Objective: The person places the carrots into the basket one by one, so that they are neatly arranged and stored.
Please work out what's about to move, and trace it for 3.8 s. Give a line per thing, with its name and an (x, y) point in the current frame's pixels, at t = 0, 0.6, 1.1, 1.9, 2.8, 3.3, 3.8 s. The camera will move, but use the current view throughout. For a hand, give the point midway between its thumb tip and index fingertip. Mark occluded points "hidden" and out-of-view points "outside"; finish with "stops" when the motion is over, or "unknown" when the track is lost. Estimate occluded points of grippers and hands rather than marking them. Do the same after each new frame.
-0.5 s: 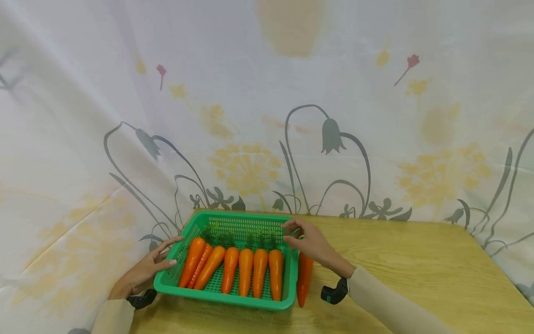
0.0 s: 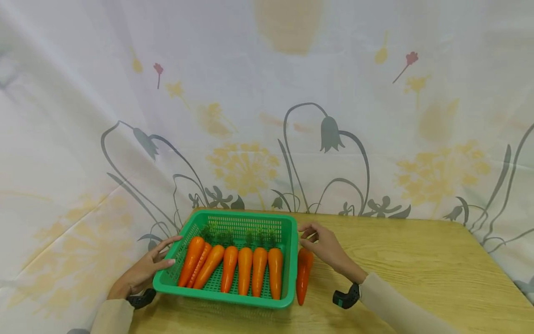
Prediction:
orange carrot with green top: (304, 275) (303, 274) (305, 275) (314, 271) (314, 248) (300, 245) (277, 247)
right hand: (300, 236) (306, 252) (304, 254) (311, 248) (312, 224) (300, 222) (276, 223)

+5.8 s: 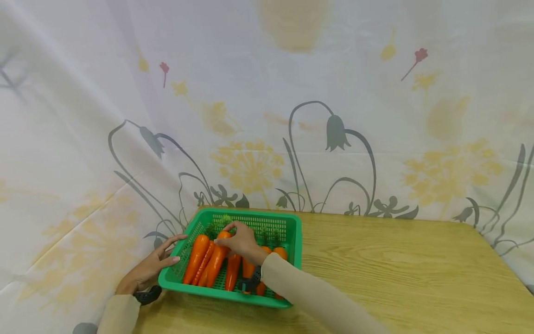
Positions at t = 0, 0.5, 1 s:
orange carrot with green top: (218, 257) (212, 258) (207, 259)

